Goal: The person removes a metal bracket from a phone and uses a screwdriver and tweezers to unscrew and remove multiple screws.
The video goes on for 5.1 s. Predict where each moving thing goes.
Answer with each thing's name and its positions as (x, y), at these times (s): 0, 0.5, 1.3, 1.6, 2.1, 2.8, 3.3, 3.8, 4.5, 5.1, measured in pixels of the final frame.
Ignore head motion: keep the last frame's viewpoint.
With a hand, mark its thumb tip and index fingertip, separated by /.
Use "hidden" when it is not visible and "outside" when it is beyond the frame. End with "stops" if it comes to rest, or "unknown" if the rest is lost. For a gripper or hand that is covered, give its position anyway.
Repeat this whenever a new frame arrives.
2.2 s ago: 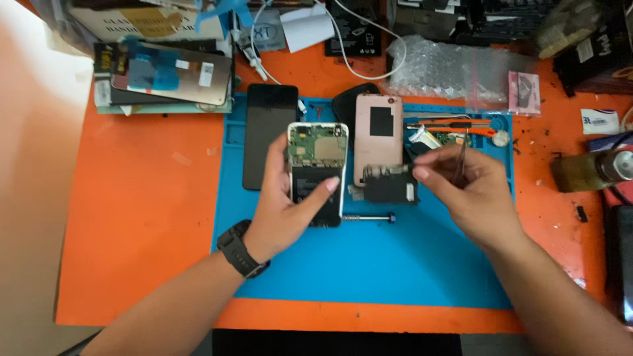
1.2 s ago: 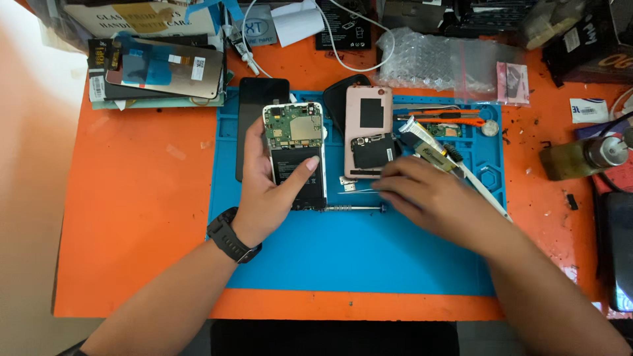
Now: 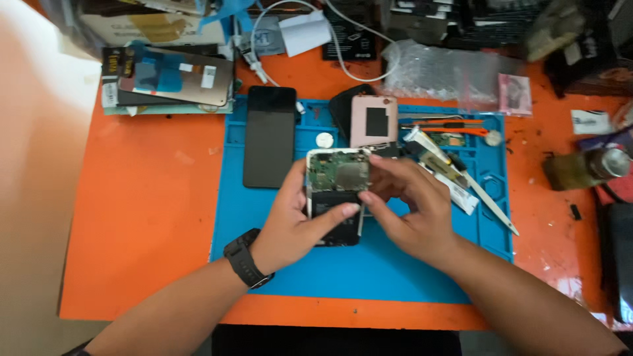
left hand: (349, 204)/(337, 156) (333, 192)/(338, 156) (349, 214)/(339, 159) (346, 210)/(335, 157) (347, 195)/(337, 149) (348, 202)/(342, 159) (352, 205)/(346, 163) (350, 203)/(345, 164) (344, 198)/(339, 156) (344, 198)/(339, 156)
right hand: (363, 197)/(373, 158) (370, 193)/(379, 156) (371, 192)/(379, 157) (369, 189)/(364, 175) (367, 198)/(355, 183) (363, 206)/(360, 187) (361, 200)/(363, 189) (362, 202)/(358, 184) (358, 204)/(354, 181) (356, 199)/(354, 179)

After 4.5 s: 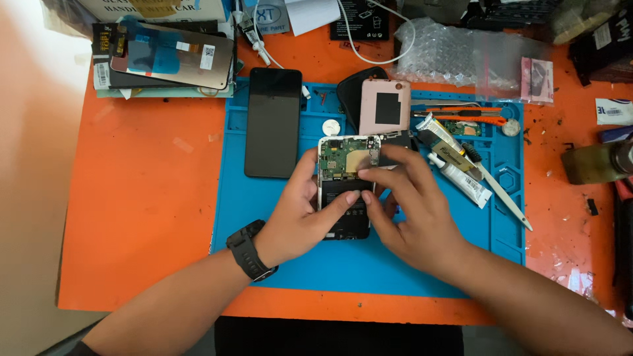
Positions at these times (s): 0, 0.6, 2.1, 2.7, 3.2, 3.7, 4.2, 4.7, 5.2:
right hand: (367, 199)/(363, 175) (365, 194)/(363, 173) (366, 201)/(362, 182) (363, 202)/(350, 185) (363, 206)/(369, 179) (364, 210)/(367, 189) (365, 211)/(371, 196) (365, 211)/(369, 195) (365, 201)/(355, 170)

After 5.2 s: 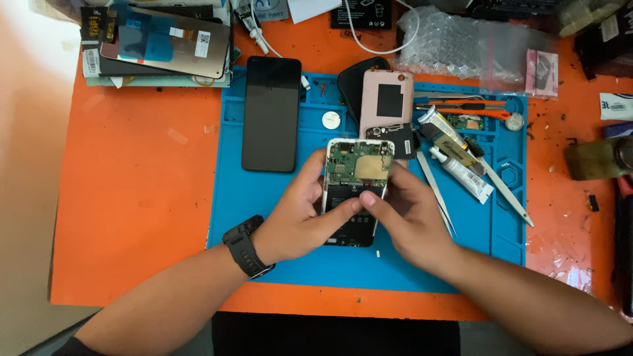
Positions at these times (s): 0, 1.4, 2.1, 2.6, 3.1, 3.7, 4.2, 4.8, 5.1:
opened phone with exposed board and battery: (355, 191) (370, 208) (373, 208) (351, 184) (328, 146) (312, 134) (337, 163) (340, 166) (342, 166)
left hand: (359, 200)/(355, 146) (371, 217)/(375, 169) (372, 220)/(375, 168) (357, 195)/(347, 146) (329, 179)/(299, 116) (305, 151)/(276, 103) (339, 173)/(323, 122) (341, 175)/(327, 133) (342, 176)/(328, 134)
right hand: (365, 196)/(355, 164) (363, 204)/(362, 181) (365, 205)/(364, 179) (363, 210)/(380, 159) (375, 185)/(389, 148) (389, 245)/(375, 228) (375, 261)/(382, 254) (378, 256)/(380, 249) (376, 256)/(380, 249)

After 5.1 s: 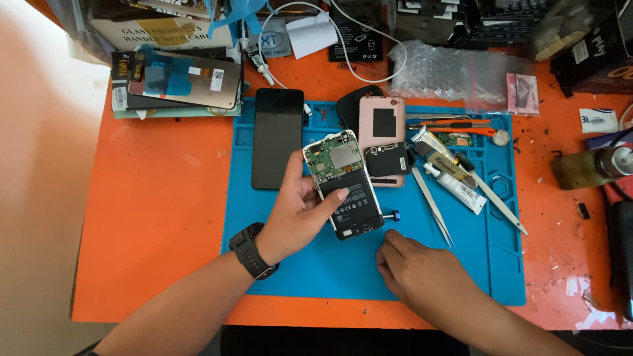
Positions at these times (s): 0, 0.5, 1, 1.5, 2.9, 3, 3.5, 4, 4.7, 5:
opened phone with exposed board and battery: (343, 184) (341, 182) (313, 160) (320, 165) (319, 163) (322, 165) (324, 162) (384, 219) (370, 221) (345, 194)
left hand: (344, 192)/(329, 155) (342, 190)/(328, 153) (312, 166)/(290, 125) (321, 167)/(296, 126) (320, 170)/(289, 126) (322, 174)/(289, 129) (316, 172)/(286, 142) (362, 225)/(362, 187) (364, 219)/(359, 185) (337, 186)/(333, 155)
right hand: (380, 270)/(384, 263) (378, 272)/(382, 267) (399, 204)/(396, 189) (413, 164)/(415, 152) (358, 210)/(364, 205) (357, 215)/(366, 198) (368, 207)/(382, 178) (430, 175)/(427, 156) (436, 194)/(420, 163) (393, 179)/(393, 179)

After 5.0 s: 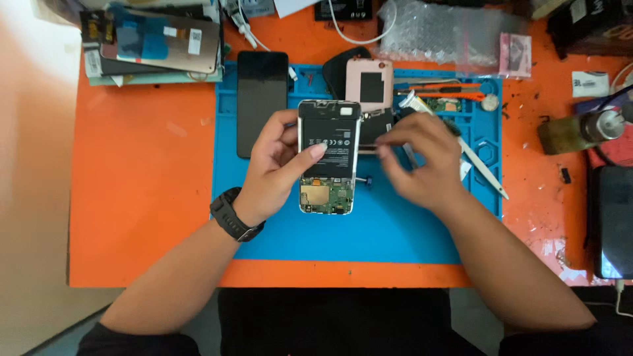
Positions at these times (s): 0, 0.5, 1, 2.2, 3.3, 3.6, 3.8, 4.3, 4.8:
opened phone with exposed board and battery: (328, 156) (310, 146) (303, 164) (315, 174) (315, 177) stops
silver screwdriver with blue cap: (360, 179) (365, 164) (370, 150) (389, 158) (379, 164) (389, 168) (384, 169) (382, 164) (380, 165)
left hand: (321, 148)/(317, 115) (309, 135)/(299, 103) (316, 152)/(321, 112) (330, 162)/(340, 128) (328, 166)/(343, 134) (330, 171)/(346, 142) stops
right hand: (378, 141)/(378, 141) (335, 181)/(344, 175) (367, 157)/(374, 145) (383, 154)/(387, 153) (375, 164)/(380, 160) (378, 165)/(387, 164) (373, 165)/(381, 163) (370, 165)/(374, 160) (371, 168)/(375, 160)

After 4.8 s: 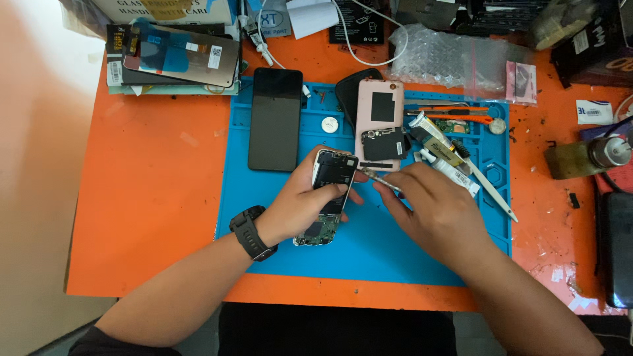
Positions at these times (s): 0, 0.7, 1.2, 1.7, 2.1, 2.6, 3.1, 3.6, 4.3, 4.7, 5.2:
opened phone with exposed board and battery: (327, 198) (327, 197) (328, 197) (326, 195) (325, 196) (330, 207) stops
silver screwdriver with blue cap: (390, 184) (392, 181) (394, 183) (397, 179) (403, 183) (398, 177) (407, 164) (412, 149) (406, 151) (407, 151) (399, 153)
left hand: (341, 187)/(354, 161) (342, 183)/(356, 162) (343, 184)/(355, 160) (342, 181)/(356, 160) (345, 179)/(355, 160) (352, 186)/(363, 173) (348, 181)/(361, 169) (369, 200)/(373, 186) (368, 195)/(373, 189) (369, 199)/(368, 187) (367, 193)/(368, 183)
right hand: (381, 187)/(385, 179) (383, 185)/(384, 168) (390, 187)/(387, 172) (396, 182)/(388, 172) (391, 182)/(408, 163) (388, 186)/(434, 165) (387, 176)/(440, 139) (391, 165)/(446, 113) (387, 167)/(437, 115) (391, 162)/(441, 111) (382, 171)/(422, 115)

